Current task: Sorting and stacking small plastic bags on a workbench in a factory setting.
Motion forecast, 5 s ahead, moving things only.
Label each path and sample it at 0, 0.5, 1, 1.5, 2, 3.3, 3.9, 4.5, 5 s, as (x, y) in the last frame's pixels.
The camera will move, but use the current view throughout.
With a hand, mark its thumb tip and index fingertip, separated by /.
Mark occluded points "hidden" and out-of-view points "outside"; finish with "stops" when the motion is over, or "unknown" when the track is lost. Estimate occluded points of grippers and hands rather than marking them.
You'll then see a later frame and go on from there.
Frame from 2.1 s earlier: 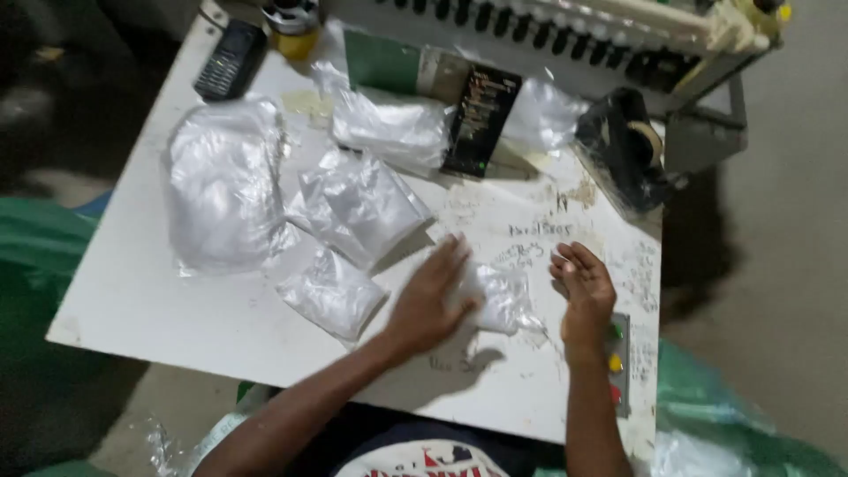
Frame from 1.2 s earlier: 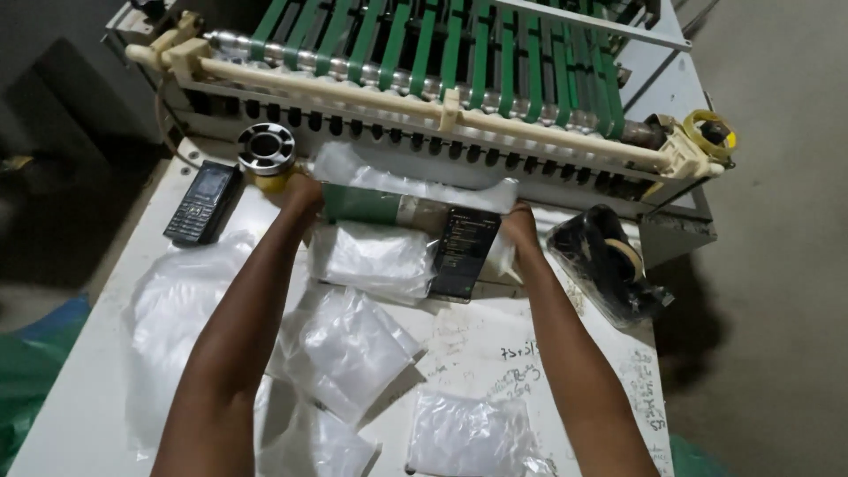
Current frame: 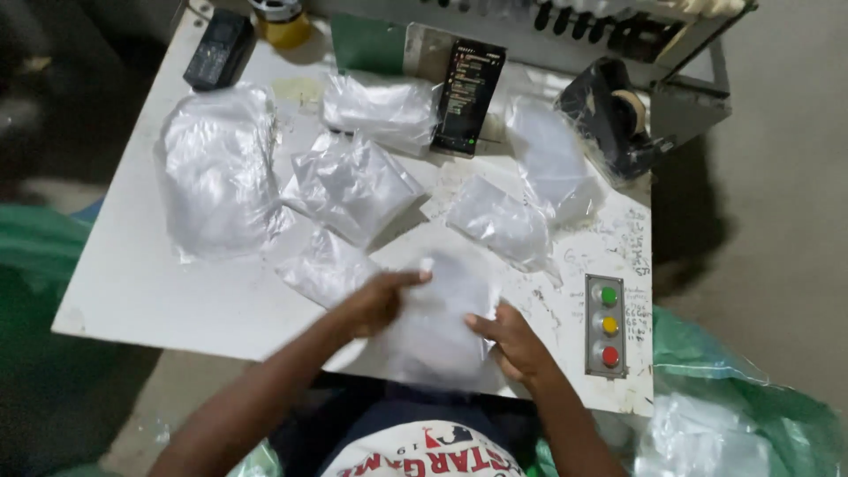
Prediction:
bundle of small clear plastic bags: (444, 318) (493, 312) (462, 322) (455, 326) (494, 320) (514, 320) (505, 332) (498, 320) (494, 290)
single clear plastic wrapper bag: hidden hidden hidden hidden hidden (470, 279) (467, 281) (468, 329) (486, 299)
left hand: (436, 275)/(438, 277) (476, 294)/(470, 294) (445, 303)/(429, 277) (454, 300)/(442, 288) (348, 255)/(327, 226) (432, 274)/(455, 283) (465, 302)/(455, 299) (475, 293)/(482, 287) (510, 313)/(511, 303)
right hand: (456, 313)/(453, 306) (501, 306)/(492, 292) (507, 294)/(502, 282) (478, 307)/(473, 291) (510, 341)/(514, 323) (518, 347)/(515, 317) (527, 343)/(530, 321) (493, 325)/(491, 304) (518, 304)/(515, 293)

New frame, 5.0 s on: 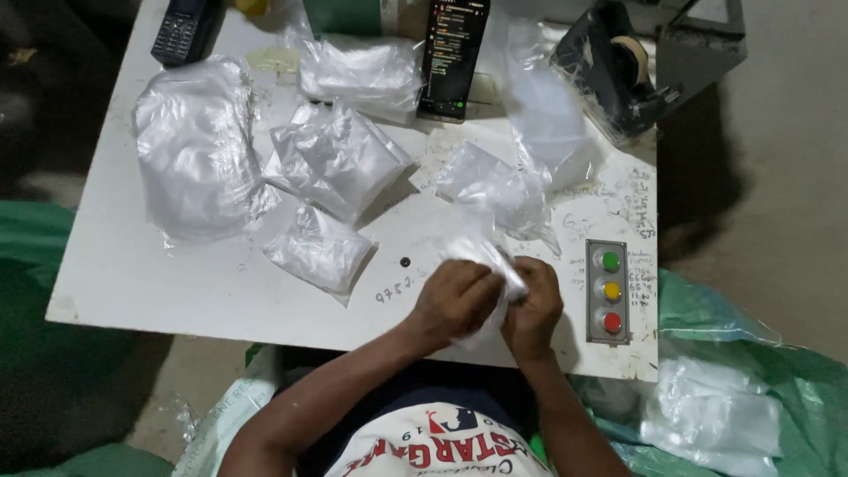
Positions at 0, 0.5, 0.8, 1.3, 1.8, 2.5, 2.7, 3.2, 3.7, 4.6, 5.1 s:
bundle of small clear plastic bags: (485, 262) (473, 269) (470, 268) (423, 260) (424, 255) (411, 257) stops
bundle of small clear plastic bags: (550, 122) (550, 122) (550, 122) (550, 122) (550, 122) (550, 122) (550, 122) (548, 124) (565, 136) (457, 372) (411, 405)
single clear plastic wrapper bag: (477, 272) (487, 279) (488, 278) (452, 261) (457, 255) hidden hidden hidden hidden hidden hidden
left hand: (501, 285)/(502, 276) (517, 304)/(517, 301) (482, 322)/(491, 316) (456, 279)/(456, 240) (421, 266)/(418, 230) (493, 320)/(471, 268) (468, 300)/(467, 304) (415, 301)/(380, 307) (412, 274)/(392, 286) (422, 403)/(418, 406) (372, 364)/(370, 318)
right hand: (511, 276)/(508, 264) (544, 300)/(523, 296) (493, 289)/(483, 291) (541, 261)/(551, 250) (372, 263)/(392, 207) (496, 288)/(498, 270) (533, 215)/(527, 195) (526, 131)/(579, 111) (549, 156)/(570, 135) (485, 383)/(485, 356) (455, 421)/(408, 400)

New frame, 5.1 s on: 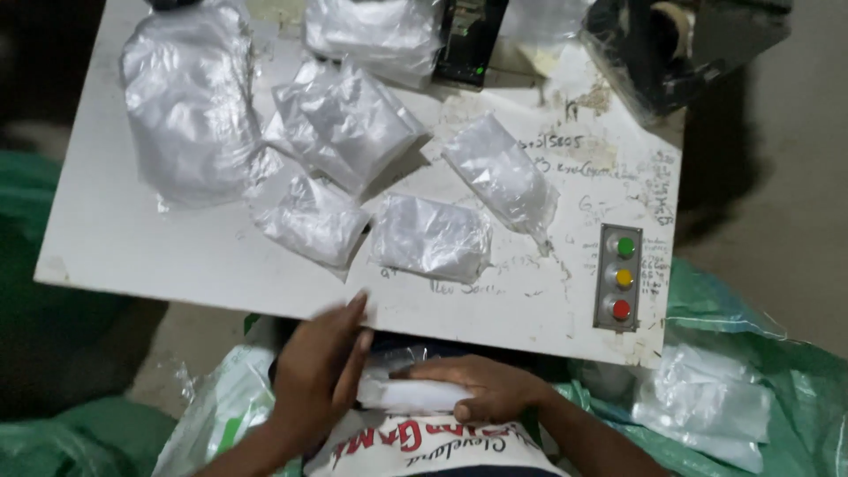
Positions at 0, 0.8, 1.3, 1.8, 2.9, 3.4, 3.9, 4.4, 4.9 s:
bundle of small clear plastic bags: (413, 391) (428, 254) (462, 252) (489, 277) (495, 273) (471, 250) (513, 231) (485, 233) (478, 257)
single clear plastic wrapper bag: hidden hidden hidden hidden (425, 245) (486, 217) (498, 203) (485, 228) (480, 256)
left hand: (376, 348)/(374, 301) (433, 281)/(433, 250) (324, 193)/(312, 156) (200, 152)/(199, 153) (393, 260)/(390, 256) (443, 243)/(454, 221) (479, 238)/(478, 234) (512, 291)/(521, 278) (480, 286)/(491, 241)
right hand: (460, 411)/(409, 383) (459, 288)/(457, 263) (466, 271)/(476, 241) (493, 278)/(500, 260) (498, 285)/(494, 253) (502, 286)/(466, 255) (521, 256)/(525, 235) (512, 266)/(489, 268) (484, 280)/(485, 243)

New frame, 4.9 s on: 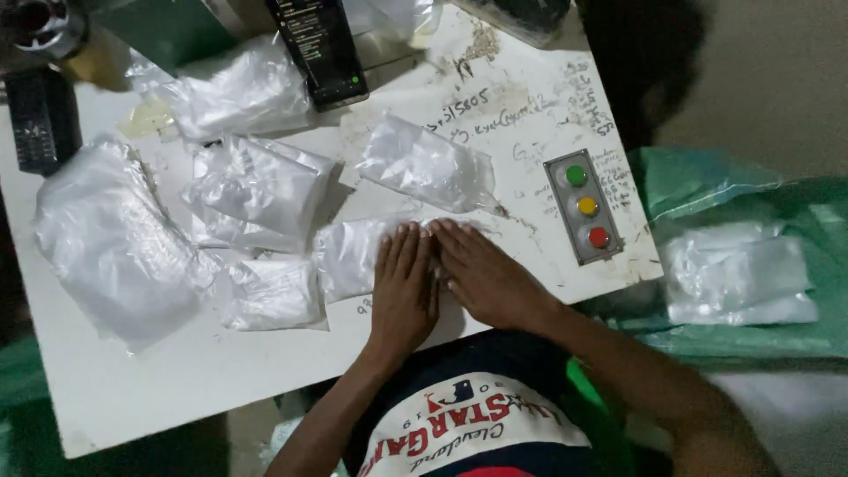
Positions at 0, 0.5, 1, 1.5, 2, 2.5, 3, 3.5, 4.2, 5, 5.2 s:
bundle of small clear plastic bags: (360, 257) (360, 257) (360, 257) (360, 257) (360, 257) (360, 257) (360, 257) (360, 257) (391, 285) (429, 319) (436, 331)
bundle of small clear plastic bags: (431, 258) (447, 312) (424, 324) (420, 346) (352, 249) (364, 249) (397, 258) (431, 246) (371, 229) stops
single clear plastic wrapper bag: (431, 258) (449, 312) (426, 324) (422, 346) hidden hidden hidden hidden hidden hidden hidden
left hand: (445, 284)/(433, 240) (404, 270)/(416, 271) (411, 291)/(409, 282) (414, 314)/(405, 288) (359, 285)/(350, 275) (382, 280)/(378, 269) (415, 278)/(416, 275) (348, 280)/(341, 266) (346, 303)/(350, 280) (392, 301)/(390, 297) (403, 314)/(397, 306)
right hand: (442, 280)/(429, 244) (471, 311)/(466, 277) (434, 276)/(422, 272) (422, 309)/(435, 311) outside (586, 19)/(586, 36) (417, 257)/(441, 269) (433, 259)/(440, 234) (439, 269)/(436, 198) (405, 287)/(402, 282) (412, 306)/(419, 294)

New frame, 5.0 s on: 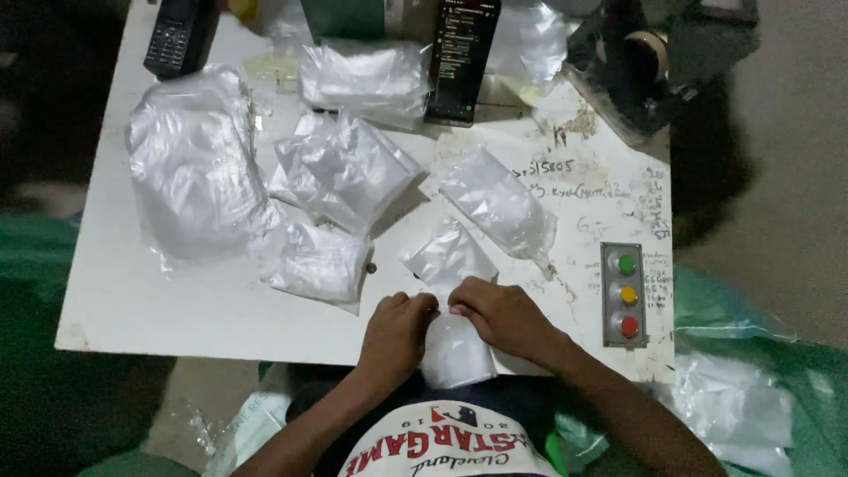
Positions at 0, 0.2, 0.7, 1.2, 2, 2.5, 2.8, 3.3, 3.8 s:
bundle of small clear plastic bags: (457, 344) (460, 358) (442, 332) (453, 272) (464, 295) (478, 281) stops
bundle of small clear plastic bags: hidden hidden hidden hidden hidden (268, 3) (303, 11) outside (180, 176)
bundle of small clear plastic bags: hidden hidden hidden hidden hidden (530, 38) (522, 31) (531, 85) (578, 136)
left hand: (435, 315)/(434, 310) (442, 330)/(437, 321) (427, 317)/(416, 323) (458, 307)/(456, 297) (455, 271)/(459, 275) (231, 11)/(251, 71) outside (275, 11)/outside (219, 196)/(193, 194)
right hand: (457, 306)/(453, 300) (455, 325)/(462, 317) (574, 212)/(567, 201) (695, 86)/(696, 100) (465, 305)/(474, 269) (538, 85)/(559, 85) (508, 33)/(535, 45) (543, 96)/(564, 67) (509, 105)/(545, 45)

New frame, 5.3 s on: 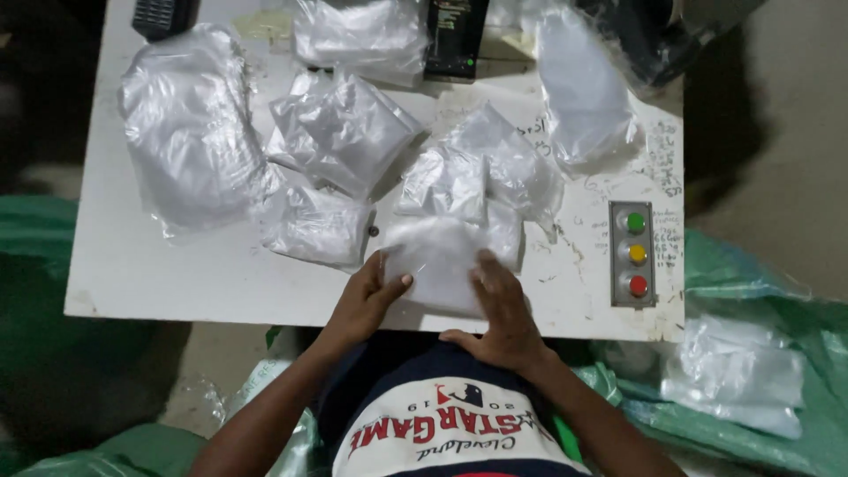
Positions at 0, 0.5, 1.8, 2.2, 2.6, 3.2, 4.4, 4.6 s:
bundle of small clear plastic bags: (435, 265) (426, 273) (603, 262) (501, 272) (532, 285) (560, 263) (576, 248) (538, 229)
single clear plastic wrapper bag: hidden hidden (471, 235) (465, 252) (472, 261) (541, 240) (563, 208) (522, 222)
left hand: (421, 271)/(400, 250) (412, 285)/(399, 258) (425, 225)/(443, 237) (442, 247)/(427, 238) (437, 258)/(429, 252) (500, 251)/(538, 227) (552, 253)/(551, 250) (564, 275)/(569, 269)
right hand: (439, 332)/(471, 266) (435, 282)/(437, 268) (599, 264)/(616, 248) (506, 283)/(486, 261) (515, 281)/(517, 246) (559, 303)/(555, 257) (572, 267)/(579, 238) (540, 252)/(549, 223)

